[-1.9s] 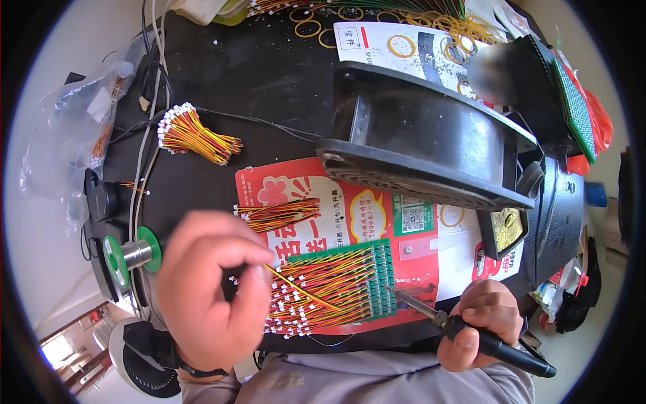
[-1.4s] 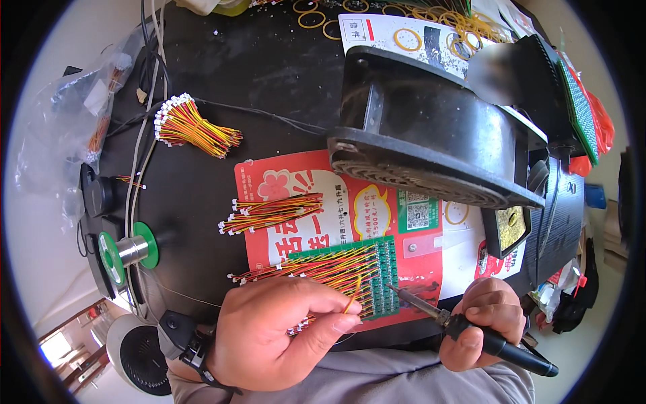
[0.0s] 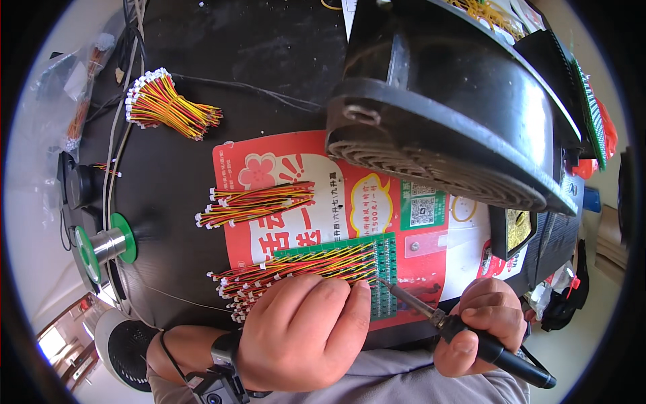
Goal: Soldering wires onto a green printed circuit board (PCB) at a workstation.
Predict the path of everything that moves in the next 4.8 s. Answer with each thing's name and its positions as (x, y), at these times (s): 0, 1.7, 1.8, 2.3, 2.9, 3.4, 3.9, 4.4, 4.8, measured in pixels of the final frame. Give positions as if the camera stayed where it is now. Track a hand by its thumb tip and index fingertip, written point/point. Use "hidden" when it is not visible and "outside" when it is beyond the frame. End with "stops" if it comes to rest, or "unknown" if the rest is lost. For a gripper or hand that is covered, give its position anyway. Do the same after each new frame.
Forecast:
red-yellow-black connector wire: hidden hidden hidden hidden hidden hidden hidden (259, 193) (293, 250)
left hand: (340, 306)/(358, 286) (343, 308)/(364, 290) (343, 309)/(361, 291) (348, 307)/(366, 289) (349, 306)/(365, 289) (347, 305)/(362, 289) (352, 298)/(367, 286) (221, 212)/(227, 191) (220, 236)/(229, 223)
right hand: (450, 348)/(470, 313) (443, 341)/(467, 313) (443, 342)/(467, 314) (459, 344)/(475, 315) (451, 340)/(469, 315) (463, 350)/(477, 318) (468, 353)/(479, 321) (459, 339)/(479, 316) (454, 341)/(476, 316)

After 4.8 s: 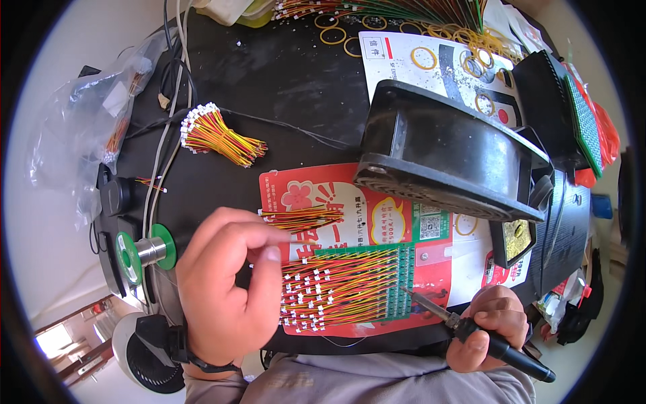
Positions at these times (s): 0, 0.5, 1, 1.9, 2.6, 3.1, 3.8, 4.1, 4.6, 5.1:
red-yellow-black connector wire: (325, 258) (369, 322) (400, 311) (375, 291) stops
left hand: (265, 246)/(275, 235) (352, 310)/(365, 306) (375, 314)/(390, 302) (363, 312)/(379, 294) (365, 312)/(380, 294) (365, 314)/(382, 297) (368, 314)/(388, 296) (370, 311)/(388, 297) (365, 311)/(380, 298) (368, 311)/(381, 297)
right hand: (459, 337)/(479, 316) (456, 339)/(478, 317) (462, 344)/(479, 319) (455, 337)/(473, 316) (462, 340)/(476, 320) (457, 338)/(473, 318) (465, 342)/(479, 321) (462, 339)/(476, 319) (456, 339)/(472, 318) (473, 343)/(483, 322)

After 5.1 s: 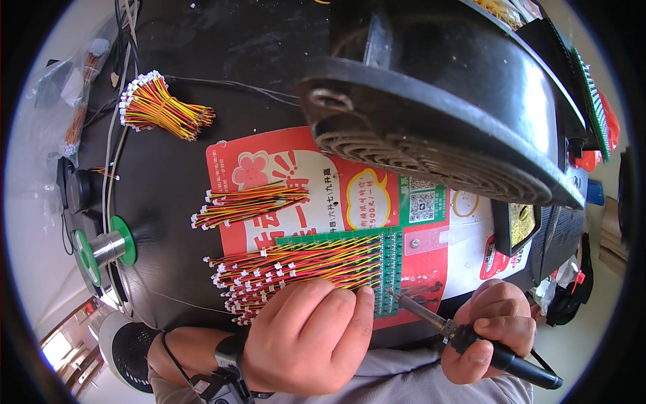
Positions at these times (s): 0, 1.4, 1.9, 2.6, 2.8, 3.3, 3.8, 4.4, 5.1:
red-yellow-black connector wire: hidden hidden (360, 344) (350, 313) (384, 326) (354, 286) (351, 284) (352, 283) (351, 289)
left hand: (348, 307)/(363, 293) (226, 259)/(231, 250) (349, 327)/(351, 328) (349, 315)/(375, 311) (342, 319)/(373, 317) (343, 305)/(359, 292) (339, 304)/(356, 286) (340, 303)/(357, 287) (348, 307)/(366, 292)
right hand: (474, 351)/(485, 323) (457, 339)/(478, 319) (460, 345)/(480, 319) (475, 349)/(487, 321) (472, 348)/(485, 319) (459, 350)/(477, 319) (447, 345)/(469, 316) (460, 350)/(477, 319) (447, 348)/(470, 317)

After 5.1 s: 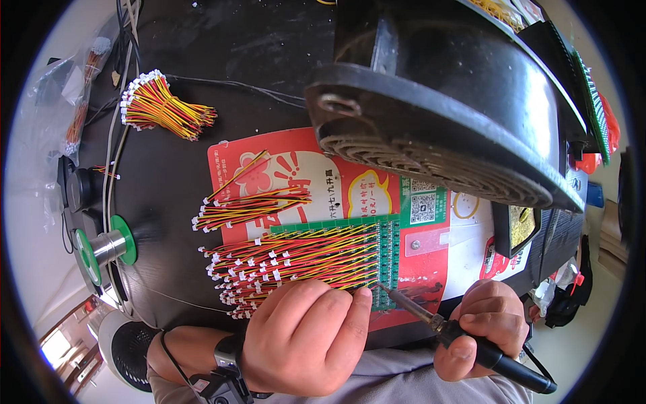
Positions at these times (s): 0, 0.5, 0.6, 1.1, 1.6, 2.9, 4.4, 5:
black-handled soldering iron: (459, 336) (464, 337) (465, 338) (461, 338) (466, 339) (471, 339) stops
red-yellow-black connector wire: (235, 176) (235, 176) (235, 176) (235, 176) (235, 176) (233, 328) (377, 325) (383, 307)
left hand: (349, 307)/(367, 292) (345, 307)/(364, 293) (342, 307)/(360, 293) (343, 306)/(360, 292) (342, 304)/(356, 288) (245, 285)/(249, 277) (355, 321)/(374, 316) (358, 310)/(369, 304)
right hand: (447, 348)/(470, 318) (458, 347)/(475, 317) (457, 349)/(475, 318) (448, 348)/(470, 318) (466, 355)/(479, 322) (456, 345)/(478, 319) (461, 347)/(482, 319) (468, 346)/(480, 317)

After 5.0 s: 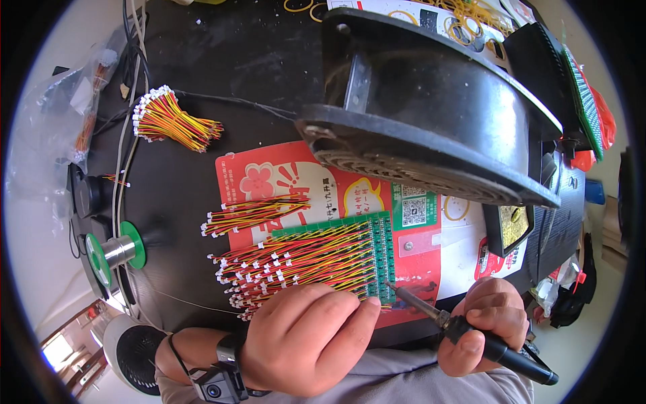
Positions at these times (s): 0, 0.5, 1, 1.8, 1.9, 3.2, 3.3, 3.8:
red-yellow-black connector wire: (380, 306) (354, 287) (354, 292) (355, 298) (356, 295) stops
left hand: (356, 309)/(366, 303) (342, 304)/(360, 291) unknown
right hand: (461, 341)/(473, 313) (448, 338)/(466, 314) (443, 341)/(465, 314) (459, 343)/(473, 314) (455, 343)/(470, 315) (452, 341)/(467, 316) stops

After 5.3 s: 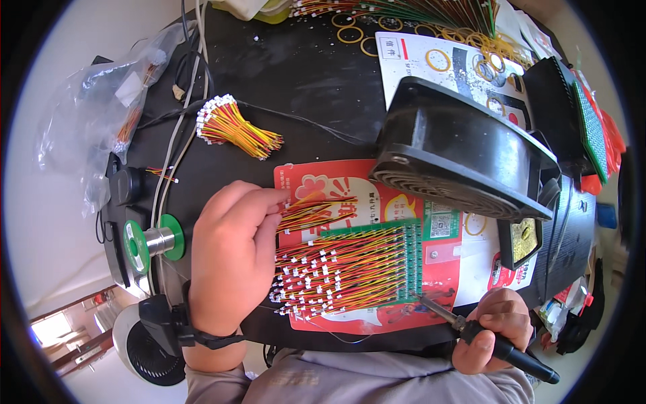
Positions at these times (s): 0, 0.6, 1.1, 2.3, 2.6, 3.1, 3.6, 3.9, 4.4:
black-handled soldering iron: (482, 335) (481, 337) (481, 337) (485, 334) (483, 335) (481, 333) (476, 334) (473, 333) (470, 331)
red-yellow-black connector wire: (313, 203) (312, 203) (313, 202) (395, 330) (410, 329) (406, 323) (389, 298) (386, 293) (386, 292)
left hand: (271, 215)/(278, 199) (260, 228)/(272, 208) (272, 228)/(283, 211) (375, 315)/(386, 315) (387, 323)/(399, 316) (393, 319)/(399, 310) (381, 308)/(394, 300) (376, 308)/(391, 295) (374, 309)/(390, 294)

